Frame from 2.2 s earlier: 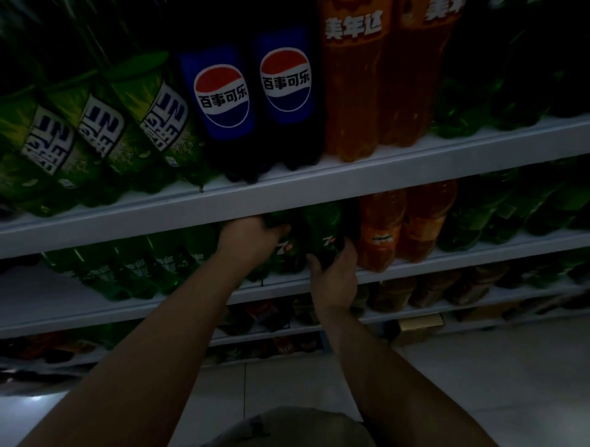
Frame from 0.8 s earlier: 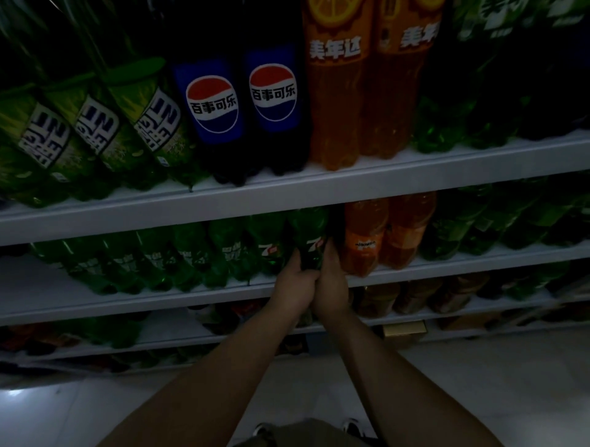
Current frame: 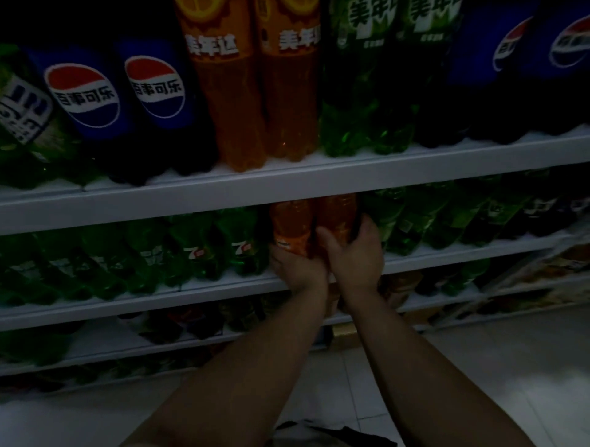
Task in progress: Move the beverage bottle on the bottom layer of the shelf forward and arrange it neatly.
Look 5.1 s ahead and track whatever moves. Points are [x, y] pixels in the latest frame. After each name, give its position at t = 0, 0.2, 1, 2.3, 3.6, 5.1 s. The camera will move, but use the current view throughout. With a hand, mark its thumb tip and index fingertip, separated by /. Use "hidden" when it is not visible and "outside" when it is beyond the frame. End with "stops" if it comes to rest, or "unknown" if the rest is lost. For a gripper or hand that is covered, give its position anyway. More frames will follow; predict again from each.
green Mirinda bottle: [458, 215] [458, 215] [458, 215] [458, 215] [458, 215] [470, 211]
left hand: [316, 238]/[274, 240] [308, 247]/[279, 243] [309, 219]/[271, 206] [295, 268]/[262, 246] [393, 243]/[360, 226] [485, 255]/[447, 225]
right hand: [320, 225]/[356, 210] [322, 227]/[357, 206] [325, 246]/[350, 222] [328, 214]/[340, 195] [415, 237]/[436, 211] [481, 184]/[507, 195]

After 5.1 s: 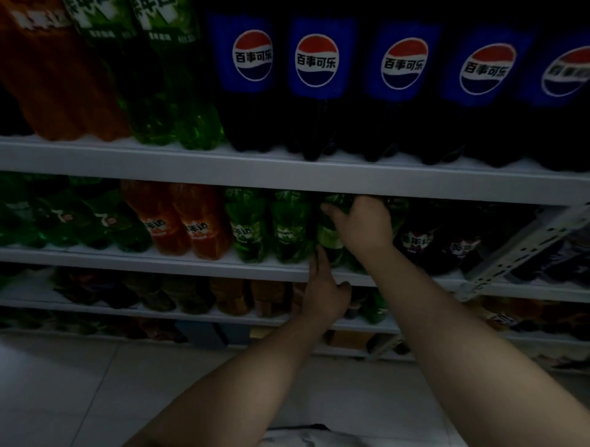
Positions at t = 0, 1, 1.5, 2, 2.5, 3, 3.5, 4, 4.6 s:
green Mirinda bottle: [395, 217] [395, 217] [367, 241] [374, 237] [374, 235] [372, 236] [379, 230] stops
left hand: [345, 279]/[318, 242] [352, 269]/[309, 245] [339, 257]/[306, 249] [359, 275]/[348, 261] [363, 271]/[355, 259] [357, 233]/[313, 221] [341, 247]/[318, 233] [342, 257]/[310, 247] [300, 253]/[278, 232]
right hand: [322, 202]/[345, 217] [322, 201]/[352, 221] [369, 208]/[366, 199] [366, 208]/[397, 211] [380, 208]/[391, 195] [397, 208]/[404, 202] [342, 196]/[347, 212] [326, 196]/[354, 216] [275, 199]/[291, 200]

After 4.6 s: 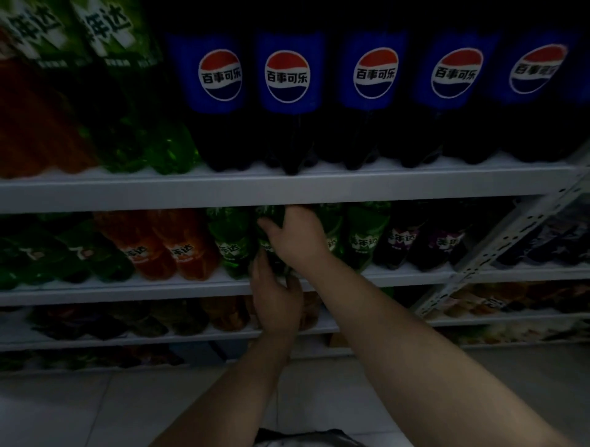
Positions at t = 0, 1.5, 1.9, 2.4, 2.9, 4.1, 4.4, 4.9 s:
green Mirinda bottle: [273, 241] [275, 244] [274, 243] [234, 230] stops
small green 7up bottle: [376, 304] [376, 304] [376, 304] [376, 304] [371, 311] [365, 319] [364, 321] [360, 324]
left hand: [291, 266]/[265, 246] [286, 266]/[263, 265] [290, 271]/[264, 271] [304, 314]/[283, 301] [311, 323]/[291, 309] [303, 325]/[289, 309] stops
right hand: [259, 215]/[276, 213] [264, 217]/[280, 207] [331, 310]/[329, 299] [373, 309]/[387, 300] [361, 312]/[381, 297] [357, 316]/[381, 303] [355, 317]/[382, 303] [358, 319]/[376, 303]

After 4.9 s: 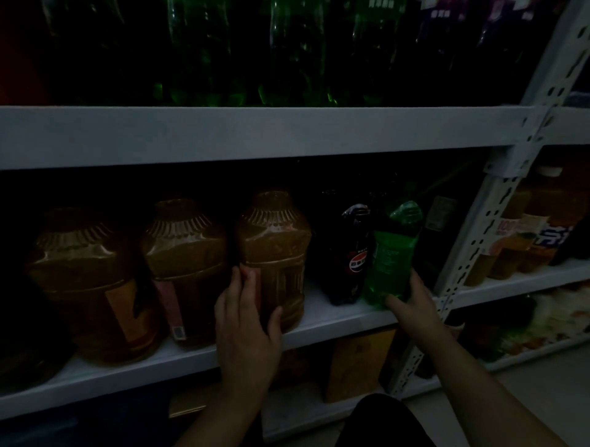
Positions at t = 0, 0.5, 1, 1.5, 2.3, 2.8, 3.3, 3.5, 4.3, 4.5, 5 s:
small green 7up bottle: [394, 253] [393, 254] [377, 260] stops
black Pepsi bottle: [348, 252] [348, 252] [348, 252] [342, 251] [331, 259] stops
peach juice bottle with pink label: [274, 262] [274, 262] [272, 262] [272, 262] [272, 268] [271, 266] [257, 266] stops
peach juice bottle with pink label: [187, 274] [187, 274] [187, 274] [187, 274] [187, 274] [187, 274] [185, 271] [181, 276] [179, 278] [180, 276] [166, 281]
left hand: [279, 309]/[246, 264] [280, 309]/[249, 266] [277, 307]/[247, 269] [274, 313]/[246, 283] [357, 355]/[322, 305] [271, 308]/[240, 273] [213, 325]/[174, 303] [228, 325]/[157, 304] [192, 331]/[153, 309] [196, 322]/[154, 292] [164, 328]/[141, 309]
right hand: [375, 289]/[397, 258] [372, 291]/[400, 260] [382, 282]/[411, 261] [343, 197]/[357, 184] [239, 243]/[298, 181] [278, 242]/[279, 187] [158, 234]/[206, 179] [120, 240]/[187, 188] [157, 265]/[174, 186] [173, 255]/[184, 210] [130, 239]/[152, 211]

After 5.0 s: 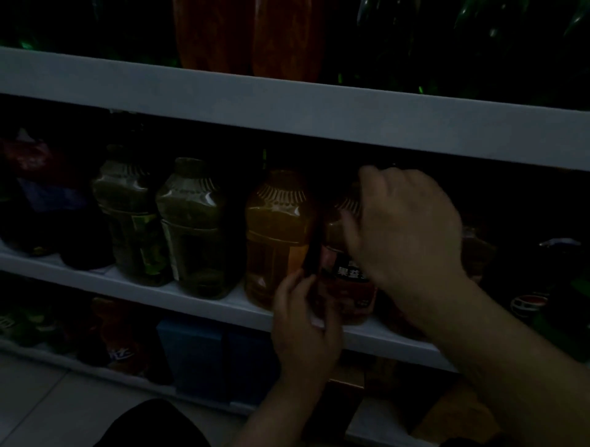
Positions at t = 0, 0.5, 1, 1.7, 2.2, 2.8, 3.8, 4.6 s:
green juice bottle with green label: [197, 230] [197, 230] [197, 230] [197, 230] [191, 223] [193, 224] [185, 212] [142, 213]
left hand: [331, 295]/[313, 271] [300, 273]/[253, 246] [274, 267]/[239, 226] [311, 274]/[247, 222] [196, 245]/[154, 224] [223, 240]/[162, 221] [164, 238]/[168, 224] [149, 227]/[94, 186]
right hand: [344, 209]/[368, 190] [266, 161]/[281, 165] [263, 172]/[281, 174] [266, 177]/[291, 182] [159, 192]/[194, 151] [159, 159]/[195, 164] [174, 166]/[203, 186] [164, 170]/[172, 159]

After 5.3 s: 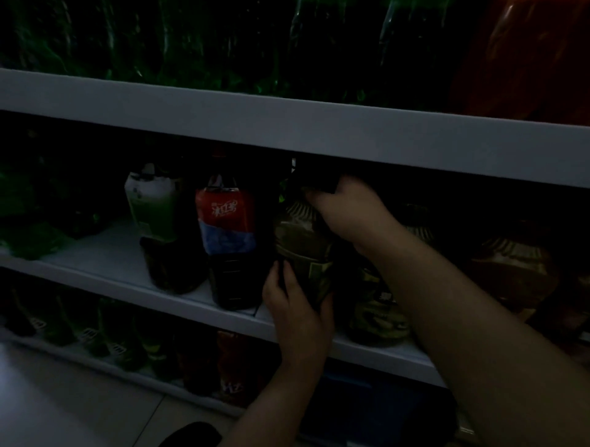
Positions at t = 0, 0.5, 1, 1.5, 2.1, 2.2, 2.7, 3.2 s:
iced tea bottle with red and blue label: [229, 240] [229, 240] [229, 240] [220, 233] [224, 228] [224, 227] [217, 225] [194, 202]
left hand: [328, 292]/[286, 259] [357, 308]/[275, 253] [339, 301]/[275, 249] [247, 264]/[214, 241] [265, 282]/[205, 239] [265, 279]/[206, 240] [261, 290]/[211, 242] [165, 247]/[131, 214]
right hand: [302, 187]/[309, 182] [297, 192]/[309, 194] [294, 189]/[316, 194] [170, 188]/[218, 169] [208, 200]/[217, 156] [207, 200]/[215, 162] [198, 201]/[204, 166] [171, 222]/[180, 180]

